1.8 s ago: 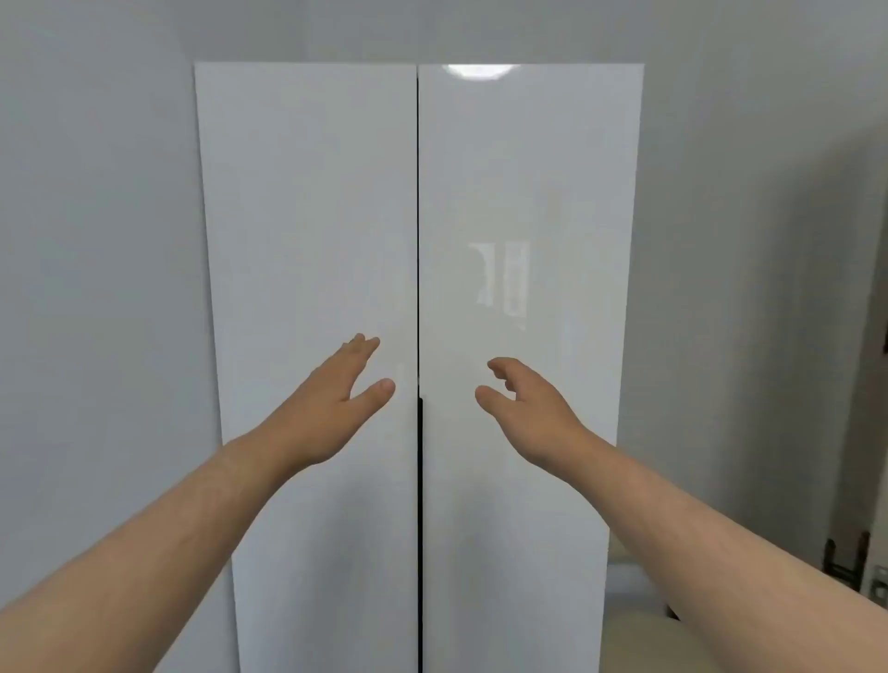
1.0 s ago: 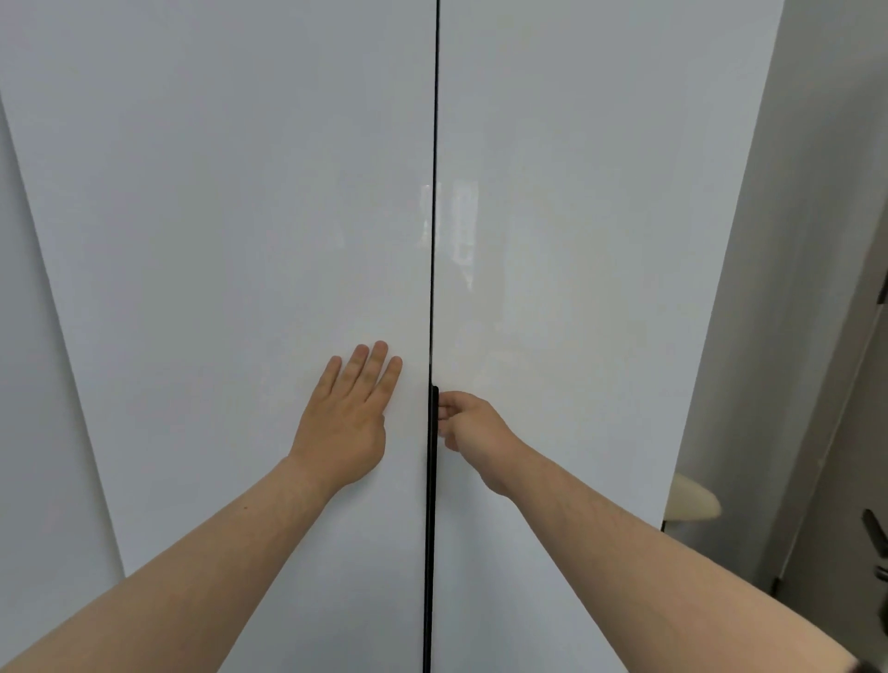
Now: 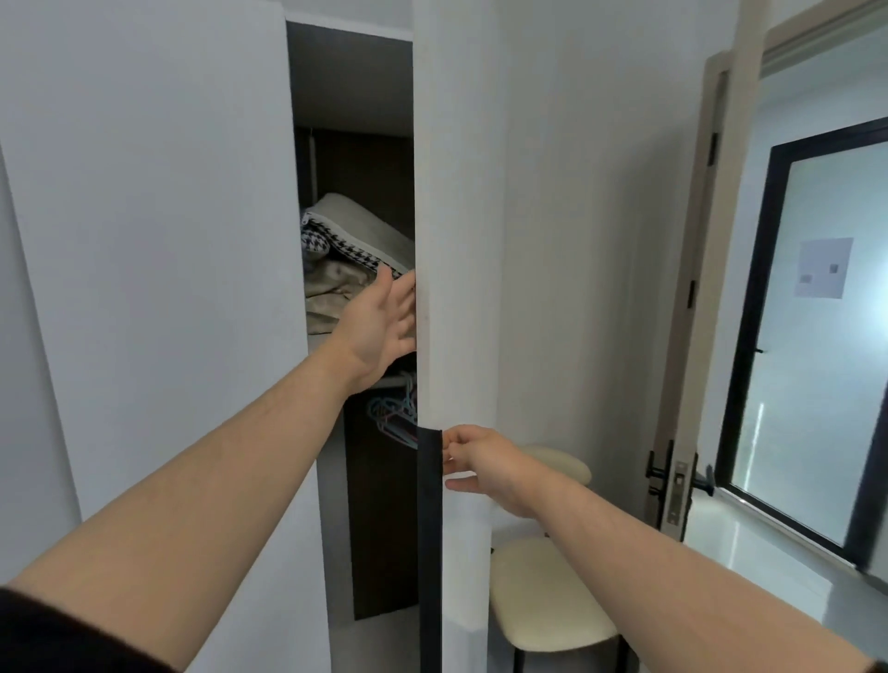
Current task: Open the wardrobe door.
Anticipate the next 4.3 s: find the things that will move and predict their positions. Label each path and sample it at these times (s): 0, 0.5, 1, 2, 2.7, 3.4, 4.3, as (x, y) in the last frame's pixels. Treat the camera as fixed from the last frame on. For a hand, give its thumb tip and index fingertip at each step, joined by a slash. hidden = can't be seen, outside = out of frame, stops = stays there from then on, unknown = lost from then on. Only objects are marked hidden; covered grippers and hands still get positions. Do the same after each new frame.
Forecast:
white wardrobe door with black handle: (458, 361) (529, 360) (534, 358) (523, 220) stops
plain white wardrobe door: (173, 347) (173, 347) (173, 347) (173, 347) (183, 265) (144, 245) outside
left hand: (390, 264)/(439, 271) (583, 276)/(599, 277) (604, 290)/(583, 271) (284, 289)/(237, 234) (309, 328)/(270, 275) (247, 353)/(185, 274) outside
right hand: (451, 455)/(435, 455) (615, 460)/(590, 452) (636, 410)/(634, 388) (344, 315)/(353, 268) (337, 373)/(342, 339) (272, 277)/(246, 279) outside

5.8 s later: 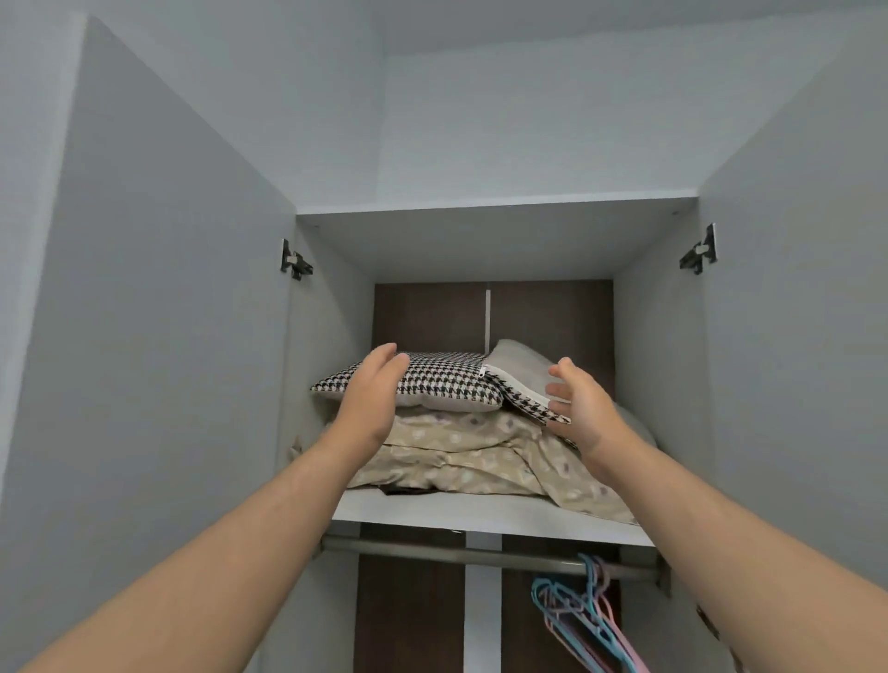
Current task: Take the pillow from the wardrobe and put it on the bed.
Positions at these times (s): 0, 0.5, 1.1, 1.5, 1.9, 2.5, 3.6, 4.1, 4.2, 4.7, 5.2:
grey pillow with houndstooth edge: (548, 389) (548, 389) (548, 389) (561, 402) (548, 404) (518, 389) (335, 491) outside hidden hidden hidden
left hand: (402, 353)/(397, 339) (535, 349)/(522, 332) (554, 372)/(521, 348) (543, 389)/(509, 382) (535, 386)/(521, 394) (513, 354)/(498, 369) (365, 407)/(332, 445) (407, 648)/outside outside unknown
right hand: (562, 363)/(544, 374) (613, 374)/(607, 381) (630, 412)/(631, 423) (621, 421)/(631, 436) (623, 422)/(638, 440) (636, 385)/(655, 402) (632, 434)/(676, 478) outside unknown

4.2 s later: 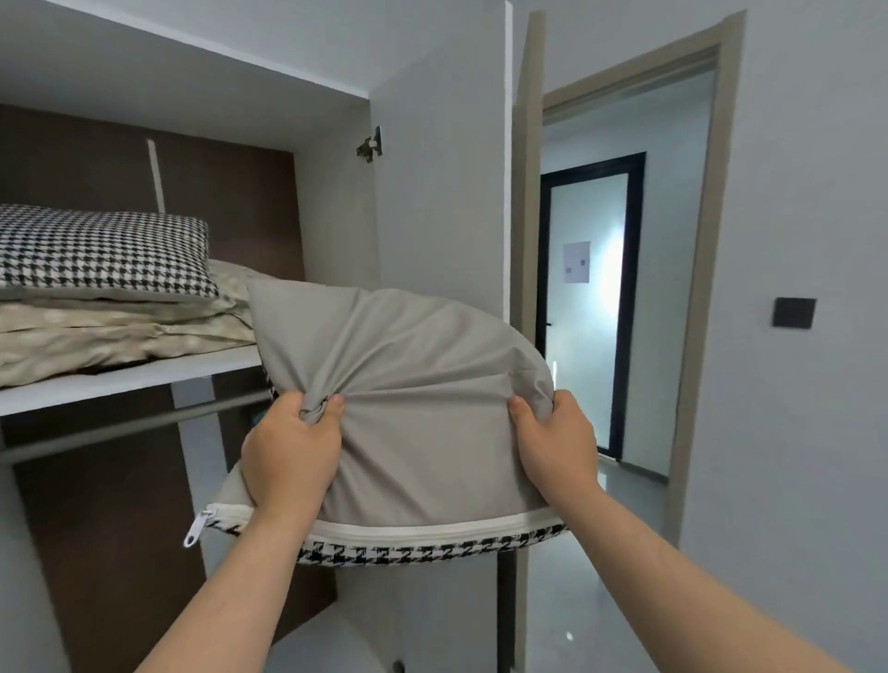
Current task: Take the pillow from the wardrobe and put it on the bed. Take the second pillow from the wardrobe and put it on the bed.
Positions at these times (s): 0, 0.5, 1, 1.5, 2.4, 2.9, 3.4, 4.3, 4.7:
grey pillow with houndstooth edge: (409, 423) (802, 439) outside hidden hidden hidden hidden hidden hidden
left hand: (334, 391)/(316, 426) (698, 396)/(662, 432) outside unknown
right hand: (517, 391)/(535, 411) outside unknown

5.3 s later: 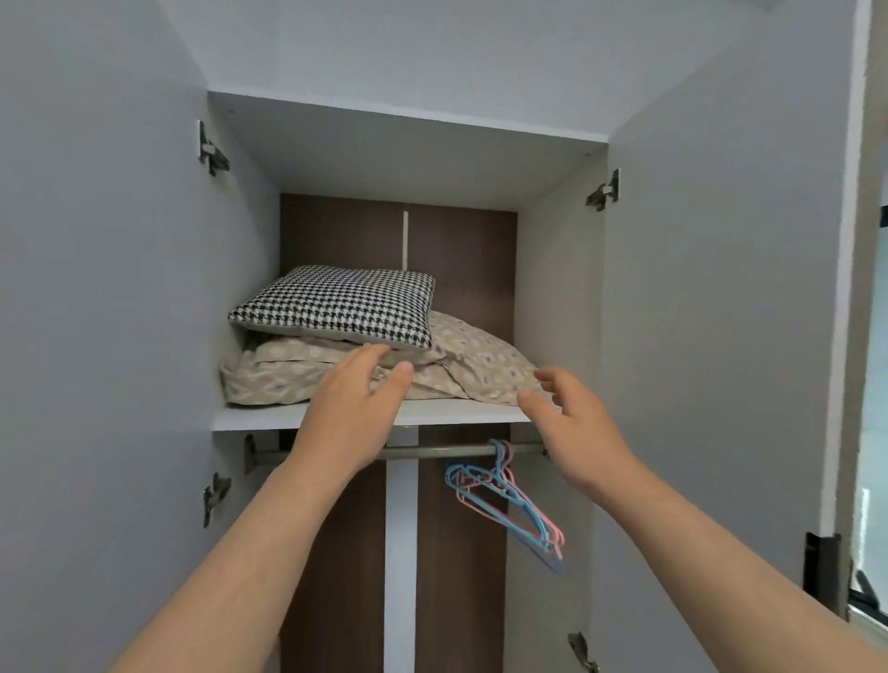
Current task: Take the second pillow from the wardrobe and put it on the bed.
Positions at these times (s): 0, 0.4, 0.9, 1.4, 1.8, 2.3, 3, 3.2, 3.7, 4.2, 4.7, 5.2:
black and white houndstooth pillow: (347, 305) (347, 305) (347, 305) (342, 308) (346, 324) (350, 320) (398, 317) (416, 352) (438, 413) (471, 582) outside hidden
left hand: (405, 357)/(391, 335) (362, 318)/(344, 304) (339, 280)/(323, 271) (314, 268)/(292, 265) (317, 285)/(287, 300) (314, 285)/(295, 293) (348, 274)/(328, 285) (367, 310)/(333, 314) (382, 366)/(356, 375) (399, 522)/(371, 538) outside unknown
right hand: (521, 383)/(531, 360) (451, 328)/(456, 315) (400, 293)/(411, 287) (375, 278)/(398, 280) (367, 295)/(403, 309) (381, 296)/(397, 306) (437, 285)/(459, 300) (461, 321)/(483, 336) (496, 376)/(522, 387) (543, 557)/(593, 592) outside unknown

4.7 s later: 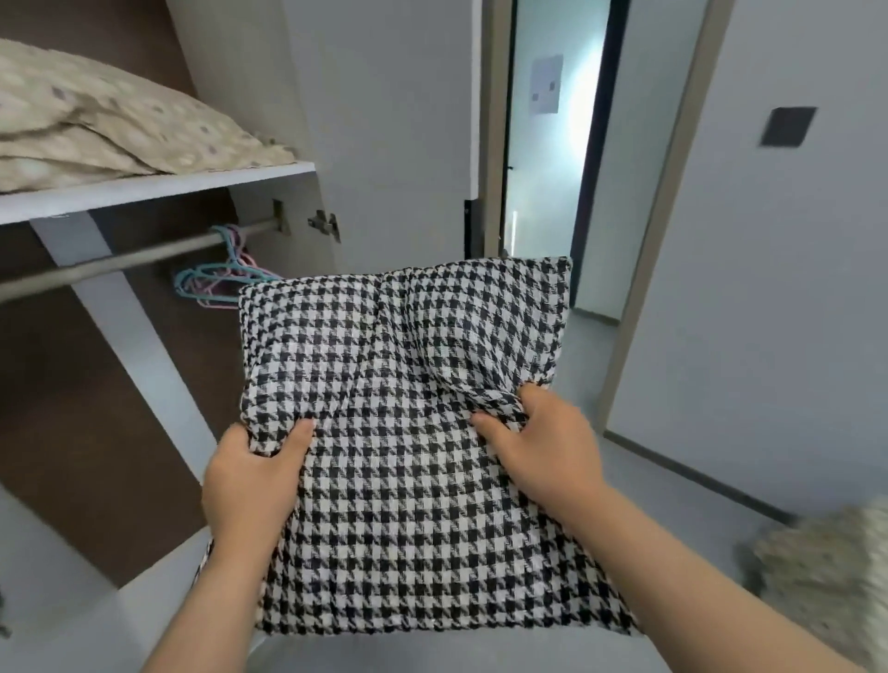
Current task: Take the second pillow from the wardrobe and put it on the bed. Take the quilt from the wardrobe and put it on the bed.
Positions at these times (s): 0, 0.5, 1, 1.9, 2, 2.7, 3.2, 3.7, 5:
black and white houndstooth pillow: (402, 451) (788, 655) outside outside outside outside outside outside hidden
left hand: (303, 416)/(278, 442) (676, 550)/(645, 552) outside outside outside outside outside unknown
right hand: (473, 409)/(523, 429) outside outside unknown

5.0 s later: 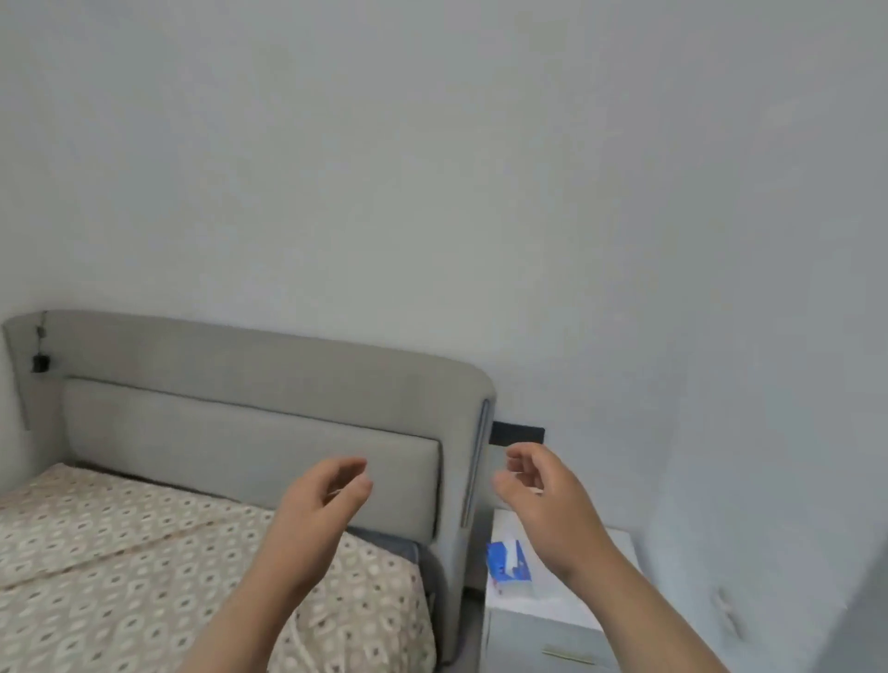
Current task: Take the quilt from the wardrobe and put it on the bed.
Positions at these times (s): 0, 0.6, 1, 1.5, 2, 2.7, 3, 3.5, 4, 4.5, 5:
left hand: (371, 477)/(370, 459) (697, 465)/(701, 453) outside unknown
right hand: (496, 472)/(500, 449) (867, 558)/(886, 543) outside unknown

